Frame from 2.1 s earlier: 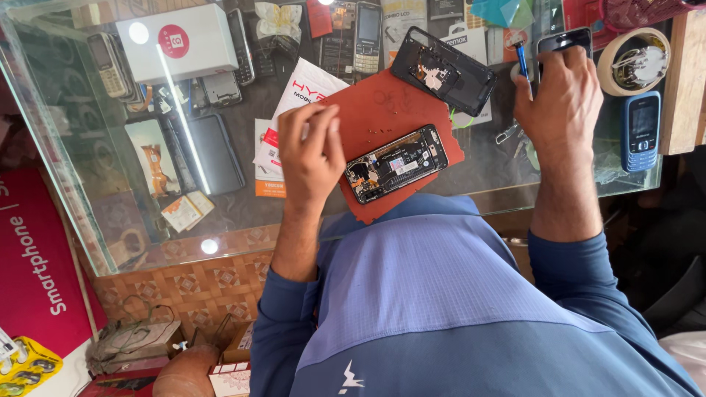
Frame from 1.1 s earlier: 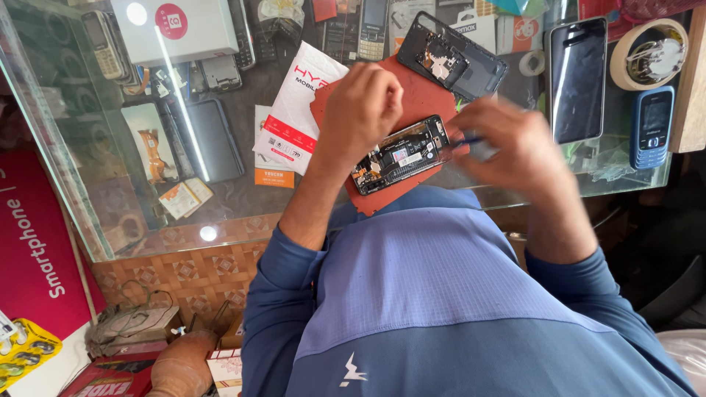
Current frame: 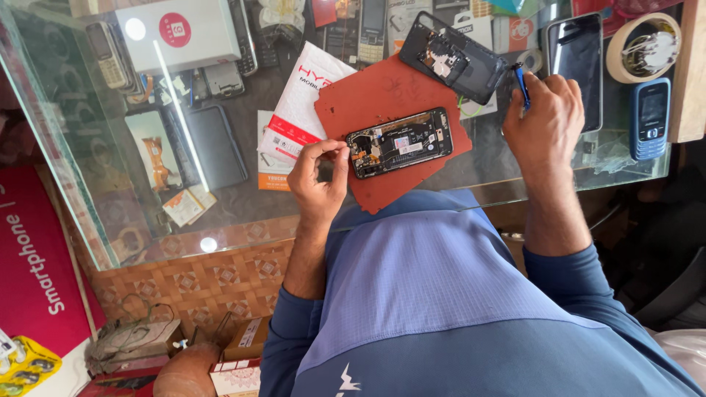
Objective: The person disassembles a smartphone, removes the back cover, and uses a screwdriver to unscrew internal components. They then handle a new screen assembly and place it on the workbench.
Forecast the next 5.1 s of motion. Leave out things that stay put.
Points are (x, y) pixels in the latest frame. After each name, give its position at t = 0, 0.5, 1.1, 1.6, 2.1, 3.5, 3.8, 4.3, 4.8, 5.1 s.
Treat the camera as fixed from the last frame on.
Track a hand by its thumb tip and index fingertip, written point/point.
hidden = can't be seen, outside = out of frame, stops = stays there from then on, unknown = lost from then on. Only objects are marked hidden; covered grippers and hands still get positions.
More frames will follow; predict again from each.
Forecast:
black and silver motherboard cover plate: (442, 61) (442, 61) (470, 54) (365, 143) (358, 152) (349, 153) stops
left hand: (344, 149)/(335, 143) (333, 125)/(328, 118) (335, 127)/(328, 120) (333, 124)/(326, 119) (348, 141)/(344, 139) (341, 136)/(336, 135) (340, 133)/(334, 133) (344, 164)/(341, 163) stops
right hand: (520, 96)/(523, 81) (448, 84)/(474, 51) (475, 72)/(490, 65) (373, 184)/(365, 170) (410, 149)/(398, 145) (386, 148)/(372, 120) (375, 182)/(354, 142) (369, 180)/(357, 135) (368, 177)/(358, 137) (360, 176)/(361, 138)

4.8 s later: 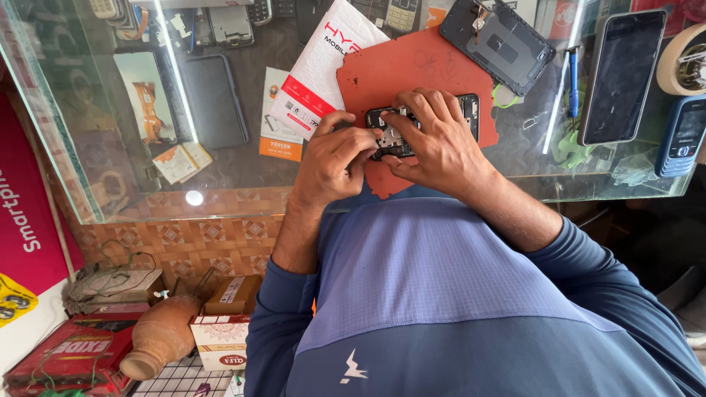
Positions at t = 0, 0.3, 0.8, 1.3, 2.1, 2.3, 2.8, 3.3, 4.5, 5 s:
left hand: (369, 146)/(370, 146) (368, 142)/(370, 142) (375, 140)/(374, 138) (373, 143)/(374, 148) (372, 133)/(363, 139) (373, 132)/(362, 137) (373, 132)/(365, 133) (376, 131)/(365, 135) (362, 104)/(354, 97) (351, 109)/(351, 86)
right hand: (390, 161)/(386, 116) (381, 159)/(389, 118) (397, 145)/(397, 109) (411, 126)/(402, 97) (384, 151)/(401, 100) (381, 145)/(400, 97) (382, 137)/(397, 94) (381, 145)/(395, 93) (426, 164)/(430, 108) (432, 166)/(430, 98)

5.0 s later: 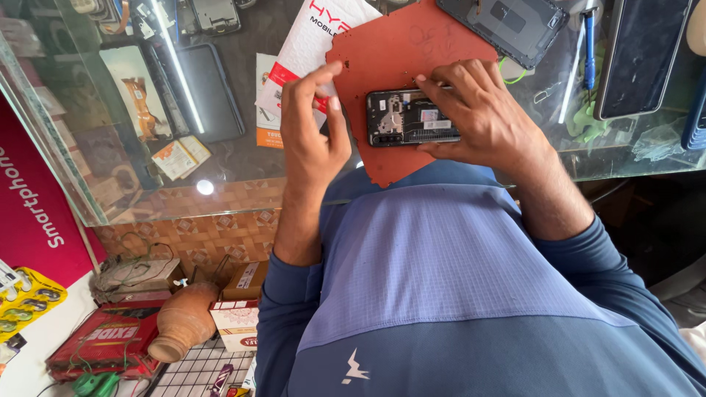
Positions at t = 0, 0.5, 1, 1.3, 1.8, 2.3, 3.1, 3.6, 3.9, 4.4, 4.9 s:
opened smartphone with exposed internals: (426, 117) (408, 129) (440, 156) (439, 156) (450, 165) (449, 161) (427, 144) (427, 148) (428, 150) (428, 146) (421, 144)
black and silver motherboard cover plate: (389, 118) (392, 109) hidden hidden hidden hidden (428, 122) (427, 127) (429, 131) (431, 124) (391, 140)
left hand: (335, 98)/(332, 73) (364, 121)/(378, 97) (434, 158)/(432, 139) (432, 158)/(433, 138) (427, 175)/(445, 150) (424, 169)/(441, 144) (400, 146)/(409, 89) (392, 138)/(412, 100) (392, 135)/(415, 104) (401, 142)/(412, 93) (362, 147)/(357, 130)
right hand: (427, 152)/(420, 80) (402, 169)/(431, 104) (441, 154)/(441, 138) (441, 154)/(445, 142) (440, 171)/(453, 144) (434, 165)/(456, 145) (456, 115)/(438, 85) (452, 121)/(439, 98) (453, 123)/(438, 100) (458, 125)/(437, 89) (422, 182)/(418, 102)

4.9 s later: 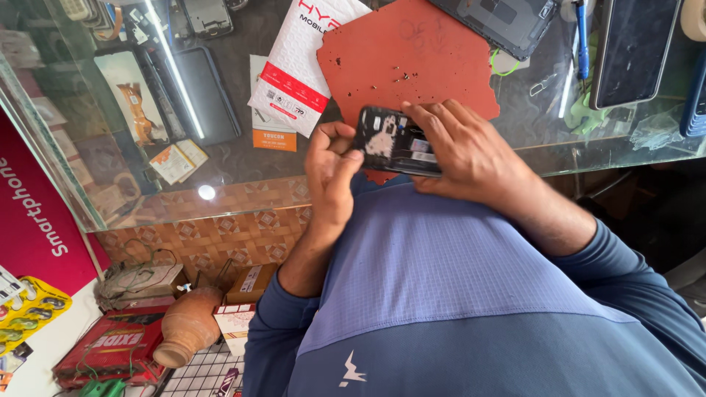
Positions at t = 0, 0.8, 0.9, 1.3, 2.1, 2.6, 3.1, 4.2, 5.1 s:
opened smartphone with exposed internals: (415, 143) (425, 123) (425, 123) (425, 123) (420, 118) (418, 100) (418, 100) (417, 97) (422, 104)
blue precision screwdriver: (582, 43) (582, 43) (582, 43) (584, 28) (492, 105) (498, 89) (444, 155) (409, 134) (401, 157)
black and silver motherboard cover plate: (379, 139) (379, 112) stops
left hand: (357, 148)/(352, 131) (377, 86)/(369, 87) (378, 83)/(371, 83) (372, 120)/(359, 108) (363, 150)/(350, 142) (374, 140)/(358, 135) (409, 155)/(383, 146) (385, 135)/(385, 123) (369, 98)/(375, 87)
right hand: (418, 182)/(410, 101) (487, 108)/(490, 73) (554, 75)/(569, 45) (577, 71)/(592, 49) (487, 111)/(486, 108) (479, 104)/(510, 75) (428, 163)/(475, 147) (415, 140)/(420, 127) (410, 160)/(406, 158)

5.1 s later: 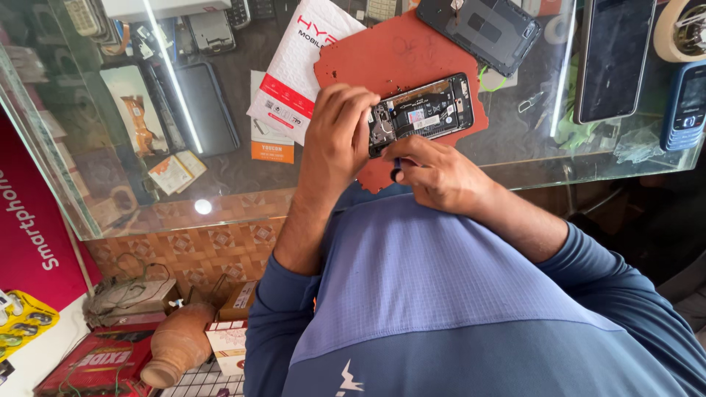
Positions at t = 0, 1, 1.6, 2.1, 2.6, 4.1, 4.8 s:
blue precision screwdriver: (397, 165) (405, 155) (400, 156) (437, 134) (434, 150) (391, 100) (390, 99)
left hand: (366, 108)/(373, 98) (349, 101)/(344, 98) (359, 137)/(351, 134) (377, 148)/(366, 142) (389, 151)/(365, 147) (361, 120)/(367, 102) (365, 127)/(373, 107)
right hand: (405, 168)/(402, 166) (399, 160)/(422, 161) (402, 163)/(410, 162) (417, 146)/(460, 136) (413, 156)/(468, 154) (389, 108)/(409, 96) (383, 109)/(405, 89)

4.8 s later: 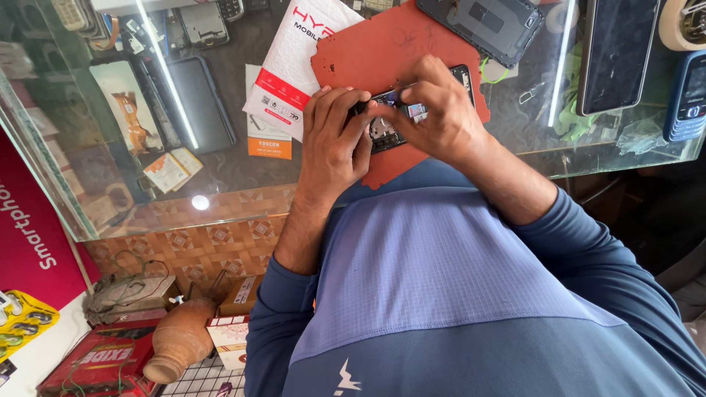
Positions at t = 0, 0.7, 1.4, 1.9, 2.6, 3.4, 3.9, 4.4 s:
blue precision screwdriver: (390, 97) (390, 99) (394, 100) (391, 99) (462, 73) (481, 121) (432, 152) (412, 161)
left hand: (365, 126)/(373, 106) (366, 127)/(372, 110) (355, 115)/(354, 101) (364, 131)/(352, 110) (370, 127)/(361, 114) (390, 78)/(385, 80) (375, 155)/(346, 143) (378, 155)/(346, 149)
right hand: (383, 108)/(405, 87) (378, 107)/(403, 103) (382, 108)/(406, 99) (390, 105)/(407, 104) (431, 78)/(491, 68) (457, 127)/(522, 117) (411, 154)/(471, 152) (394, 165)/(443, 164)

